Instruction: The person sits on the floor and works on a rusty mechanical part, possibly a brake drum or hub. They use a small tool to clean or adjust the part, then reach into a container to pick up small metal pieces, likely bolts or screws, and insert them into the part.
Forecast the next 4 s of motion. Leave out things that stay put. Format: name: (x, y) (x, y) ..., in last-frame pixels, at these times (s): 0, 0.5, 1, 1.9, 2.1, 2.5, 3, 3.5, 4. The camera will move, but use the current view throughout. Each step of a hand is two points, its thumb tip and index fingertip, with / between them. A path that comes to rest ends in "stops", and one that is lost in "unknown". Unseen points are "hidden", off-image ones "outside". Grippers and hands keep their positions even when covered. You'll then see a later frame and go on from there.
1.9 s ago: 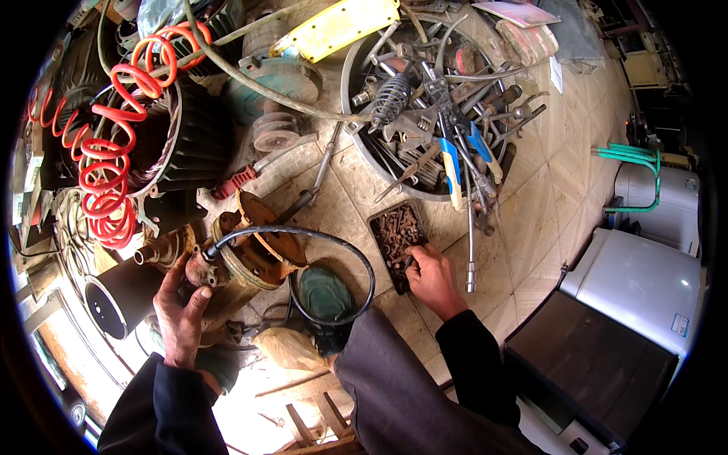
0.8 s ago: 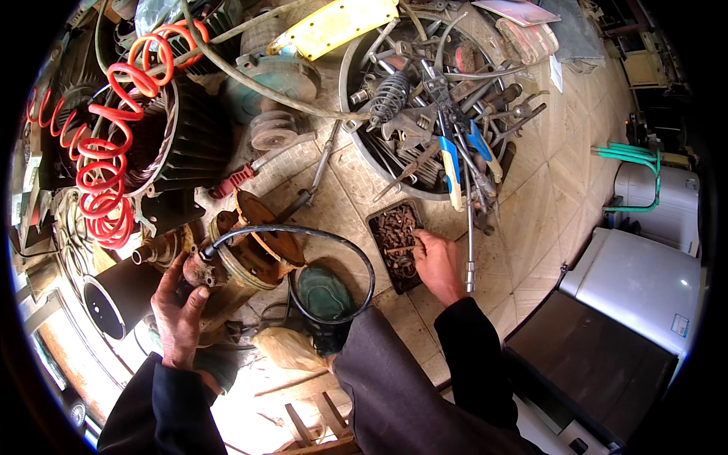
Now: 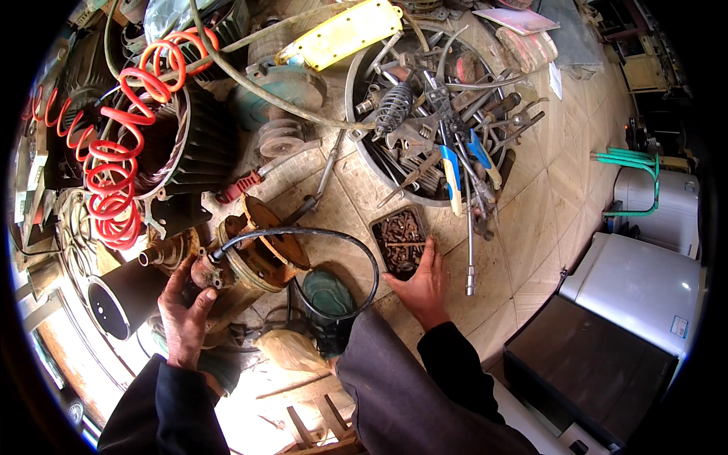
right hand: (387, 275)/(434, 234) (383, 274)/(433, 235) (405, 236)/(409, 225) (404, 235)/(411, 223) (405, 233)/(410, 215) (406, 229)/(410, 218) (431, 237)/(427, 228) (415, 243)/(411, 226) (424, 251)/(416, 227)

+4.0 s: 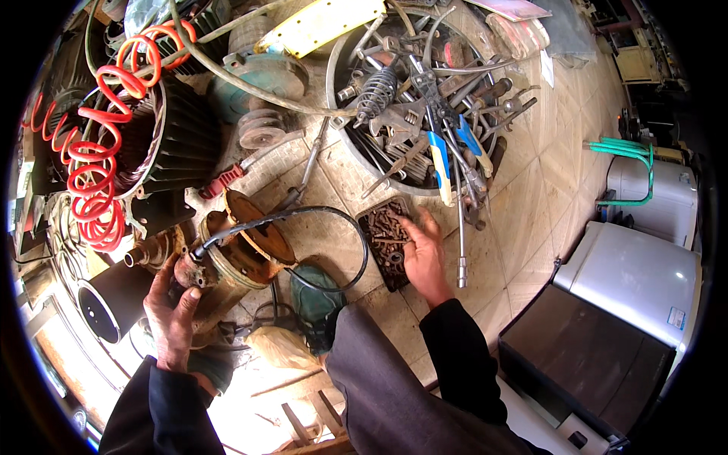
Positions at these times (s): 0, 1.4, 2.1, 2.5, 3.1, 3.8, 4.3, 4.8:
thin rusty bolt: hidden hidden hidden hidden hidden (348, 260) (345, 249) (384, 264)
right hand: (414, 243)/(405, 218) (422, 247)/(414, 241) (412, 242)/(412, 233) (411, 245)/(409, 235) (411, 238)/(409, 229) (358, 270)/(354, 257) (347, 263)/(342, 245) (383, 270)/(382, 259)

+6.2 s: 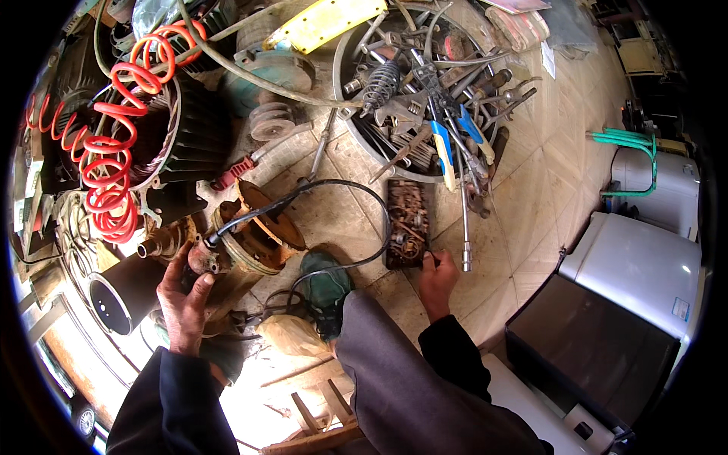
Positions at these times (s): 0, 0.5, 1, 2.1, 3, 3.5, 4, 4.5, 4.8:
black tray of rusty bolts: (407, 224) (423, 222) stops
short metal bolt: hidden hidden hidden hidden (414, 217) (419, 217) (407, 229) stops
right hand: (427, 253)/(430, 256) (404, 267)/(406, 263) (415, 236)/(417, 220) (406, 219)/(417, 214) (418, 227)/(417, 211) (423, 227)/(422, 209) (406, 235)/(410, 215) stops

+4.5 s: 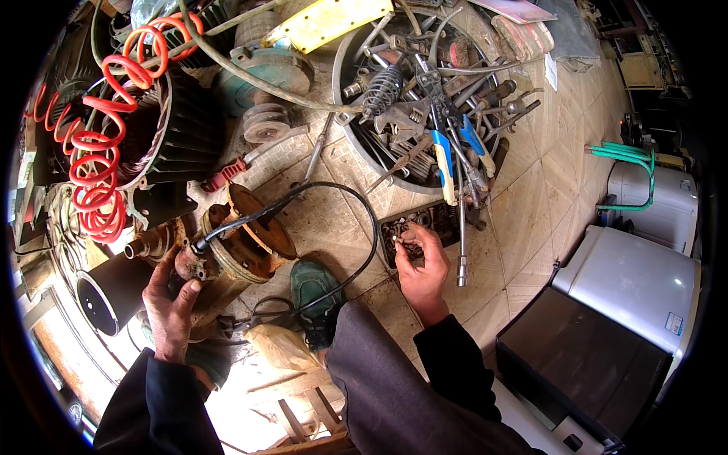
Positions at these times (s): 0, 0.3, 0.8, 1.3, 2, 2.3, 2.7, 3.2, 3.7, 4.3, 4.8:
short metal bolt: (397, 240) (401, 243) (422, 242) hidden hidden hidden hidden hidden hidden hidden hidden
small rusty bolt: hidden hidden hidden hidden hidden (407, 229) (404, 240) (399, 247) (379, 230) (286, 200) (270, 205)
left hand: (200, 281)/(177, 245) (198, 281)/(177, 246) (197, 281)/(175, 245) (196, 281)/(175, 245) (196, 282)/(174, 247) (197, 282)/(173, 245) (197, 283)/(174, 246) (198, 281)/(176, 246) (202, 285)/(183, 249) (218, 281)/(195, 247) (220, 282)/(193, 247)
right hand: (399, 244)/(410, 222) (402, 247)/(409, 223) (422, 246)/(426, 237) (405, 255)/(398, 238) (393, 230)/(396, 221) (411, 232)/(407, 227) (410, 247)/(409, 237) (399, 251)/(402, 239) (385, 235)/(383, 222) (299, 209)/(293, 197) (279, 217)/(273, 201)

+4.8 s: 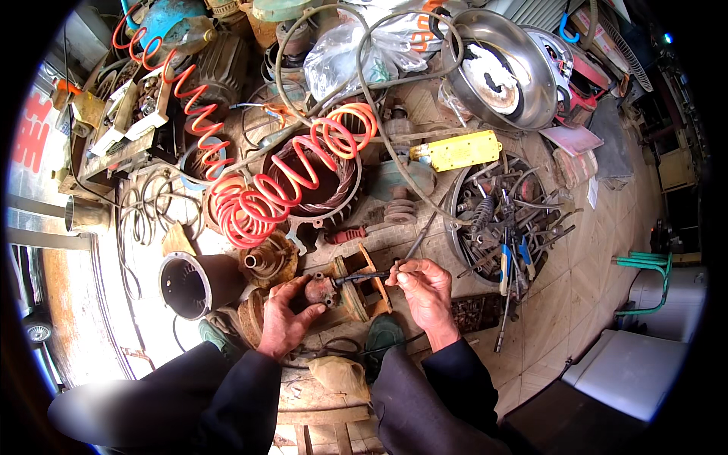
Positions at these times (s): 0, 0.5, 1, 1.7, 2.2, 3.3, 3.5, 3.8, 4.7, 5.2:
small rusty bolt: (397, 268) (396, 273) (385, 274) (365, 284) (352, 296) hidden hidden hidden hidden hidden
left hand: (321, 312)/(306, 278) (322, 312)/(307, 279) (326, 311)/(309, 277) (337, 308)/(319, 275) (335, 310)/(317, 276) (307, 306)/(292, 274) stops
right hand: (400, 278)/(401, 266) (392, 280)/(397, 264) (387, 281)/(386, 266) (374, 288)/(369, 278) (359, 300)/(355, 292) (458, 323)/(463, 316) (458, 322)/(460, 313) (460, 322)/(461, 310) (459, 320)/(461, 314) (455, 315)/(459, 313)

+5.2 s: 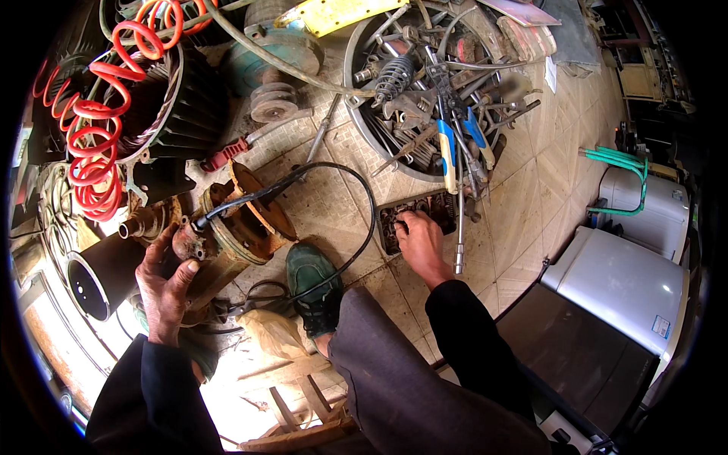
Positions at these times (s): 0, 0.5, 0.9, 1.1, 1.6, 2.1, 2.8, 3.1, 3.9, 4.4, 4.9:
right hand: (398, 225)/(402, 221) (400, 223)/(402, 219) (403, 214)/(403, 208) (405, 220)/(405, 215) (401, 217)/(401, 213) (400, 243)/(404, 234) (395, 239)/(405, 234) (415, 211)/(422, 210) (409, 222)/(420, 220) (394, 230)/(406, 224) (418, 231)/(421, 226)

